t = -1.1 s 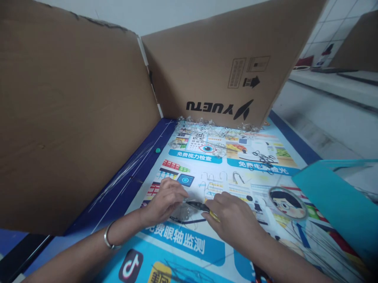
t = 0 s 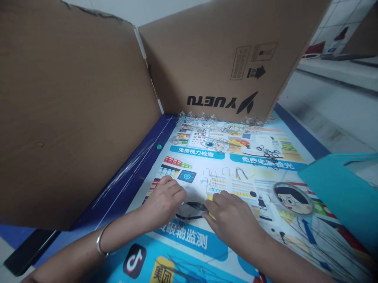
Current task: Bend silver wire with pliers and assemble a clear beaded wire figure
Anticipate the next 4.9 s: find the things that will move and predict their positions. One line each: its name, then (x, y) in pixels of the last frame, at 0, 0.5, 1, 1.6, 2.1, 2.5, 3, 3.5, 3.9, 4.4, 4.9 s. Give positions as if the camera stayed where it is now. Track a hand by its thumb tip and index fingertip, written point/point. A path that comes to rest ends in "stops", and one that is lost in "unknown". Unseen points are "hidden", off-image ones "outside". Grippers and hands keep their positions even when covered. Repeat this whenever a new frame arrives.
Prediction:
yellow-handled needle-nose pliers: (204, 208) (203, 209) (204, 208) (199, 210) (196, 211) (197, 210) stops
clear beaded wire figure: (180, 215) (178, 221) (179, 220) (179, 224) (182, 225) (181, 223) (184, 224) (181, 216) (180, 216) (181, 211) (180, 215)
left hand: (180, 196)/(181, 203) (180, 200)/(181, 204) (181, 199)/(182, 202) (181, 198)/(179, 203) (179, 196)/(177, 202) (179, 198)/(176, 201) (182, 199)/(183, 204) (184, 201)/(186, 204) (182, 204)/(182, 207) (180, 199)/(181, 203) (178, 200)/(182, 205)

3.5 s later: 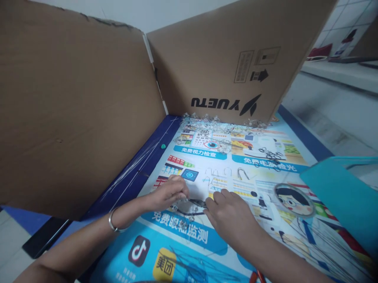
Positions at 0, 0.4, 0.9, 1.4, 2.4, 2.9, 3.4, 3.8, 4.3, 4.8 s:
left hand: (186, 196)/(188, 200) (185, 199)/(184, 202) (183, 195)/(184, 199) (180, 196)/(185, 200) (182, 198)/(184, 203) (184, 199)/(185, 199) (193, 210)/(194, 199) (190, 207)/(193, 200) (183, 210)/(188, 202) (185, 208)/(187, 198)

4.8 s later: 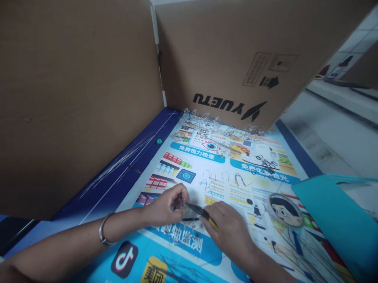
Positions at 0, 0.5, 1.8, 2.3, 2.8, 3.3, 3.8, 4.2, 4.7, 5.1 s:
yellow-handled needle-nose pliers: (206, 215) (207, 216) (215, 225) (212, 225) (211, 224) (207, 226) (206, 227) (211, 223) (205, 227) (205, 226)
clear beaded wire figure: (180, 219) (180, 218) (185, 230) (183, 232) (183, 232) (181, 239) (178, 237) (182, 224) (180, 229) (181, 225)
left hand: (182, 214)/(185, 204) (187, 211)/(186, 202) (189, 218)/(190, 218) (190, 214)/(190, 219) (191, 210)/(189, 215) (189, 214)/(187, 221) (191, 214)/(187, 221) (188, 202)/(186, 208) (185, 208)/(190, 211) (187, 202)/(186, 207)
right hand: (204, 217)/(205, 216) (203, 218)/(206, 219) (215, 230)/(219, 230) (213, 231)/(219, 232) (214, 226)/(218, 231) (212, 229)/(218, 236) (213, 231)/(217, 237) (212, 228)/(214, 227) (203, 232)/(207, 229) (204, 230)/(206, 227)

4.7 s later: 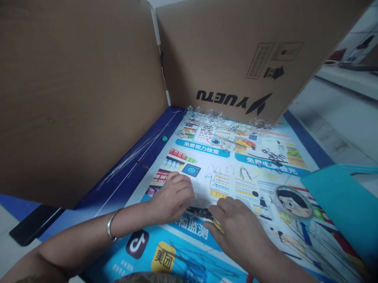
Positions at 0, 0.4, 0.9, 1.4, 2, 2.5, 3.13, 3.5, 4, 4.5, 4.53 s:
yellow-handled needle-nose pliers: (210, 215) (210, 214) (208, 225) (204, 218) (208, 213) (208, 215) (215, 205) stops
clear beaded wire figure: (185, 216) (187, 212) (186, 210) (180, 200) (178, 189) (182, 198) (187, 206) stops
left hand: (190, 197)/(195, 200) (191, 192)/(191, 197) (190, 189)/(189, 195) (184, 176)/(183, 184) (175, 165)/(176, 172) (183, 177)/(182, 185) (189, 193)/(190, 197) (189, 196)/(190, 200) (190, 199)/(190, 202) stops
right hand: (208, 220)/(212, 218) (209, 218)/(211, 215) (206, 230)/(205, 223) (219, 220)/(207, 210) (223, 217)/(211, 208) (217, 214)/(208, 206) (216, 206)/(213, 200) (216, 209)/(213, 202) stops

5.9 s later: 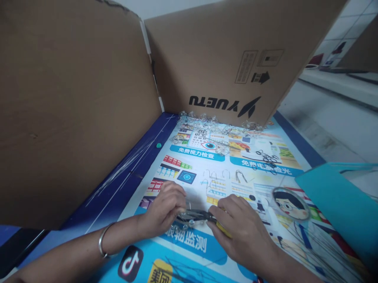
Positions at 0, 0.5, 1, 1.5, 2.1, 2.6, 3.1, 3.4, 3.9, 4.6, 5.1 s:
yellow-handled needle-nose pliers: (211, 218) (211, 219) (211, 220) (211, 219) (211, 221) (211, 222) (212, 225) (213, 224) (214, 222) (218, 208) (239, 192)
clear beaded wire figure: (184, 220) (184, 221) (183, 221) (184, 220) (184, 221) (183, 223) (183, 229) (184, 229) (182, 217) (184, 210) (176, 199)
left hand: (185, 212)/(186, 213) (185, 212)/(187, 213) (185, 212)/(186, 214) (183, 210)/(186, 211) (185, 213)/(188, 214) (185, 216)/(186, 217) (184, 222)/(186, 224) (186, 220)/(188, 222) (183, 210)/(184, 211) (183, 200)/(184, 203) (179, 187)/(181, 190)
right hand: (212, 219)/(210, 215) (212, 220)/(210, 217) (211, 222)/(211, 220) (211, 221)/(210, 217) (213, 223)/(210, 219) (212, 225)/(211, 222) (213, 228)/(211, 226) (214, 228)/(211, 225) (215, 224)/(213, 220) (218, 210)/(215, 204) (237, 195)/(238, 192)

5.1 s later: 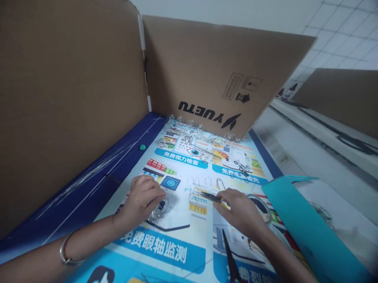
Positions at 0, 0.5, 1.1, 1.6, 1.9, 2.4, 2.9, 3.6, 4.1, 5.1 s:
yellow-handled needle-nose pliers: (219, 200) (217, 201) (215, 203) (211, 199) (198, 206) (195, 212) (191, 212) (195, 210) stops
left hand: (164, 195)/(166, 198) (164, 191)/(165, 195) (164, 189)/(165, 193) (159, 189)/(167, 192) (165, 194)/(168, 197) (166, 195)/(163, 204) (167, 199)/(165, 207) (162, 192)/(165, 193) (162, 190)/(163, 195) (164, 192)/(164, 198)
right hand: (217, 203)/(218, 200) (216, 204)/(216, 199) (215, 204)/(214, 200) (210, 201)/(209, 196) (197, 209)/(197, 203) (191, 215)/(191, 208) (187, 216)/(187, 210) (191, 212)/(191, 205) stops

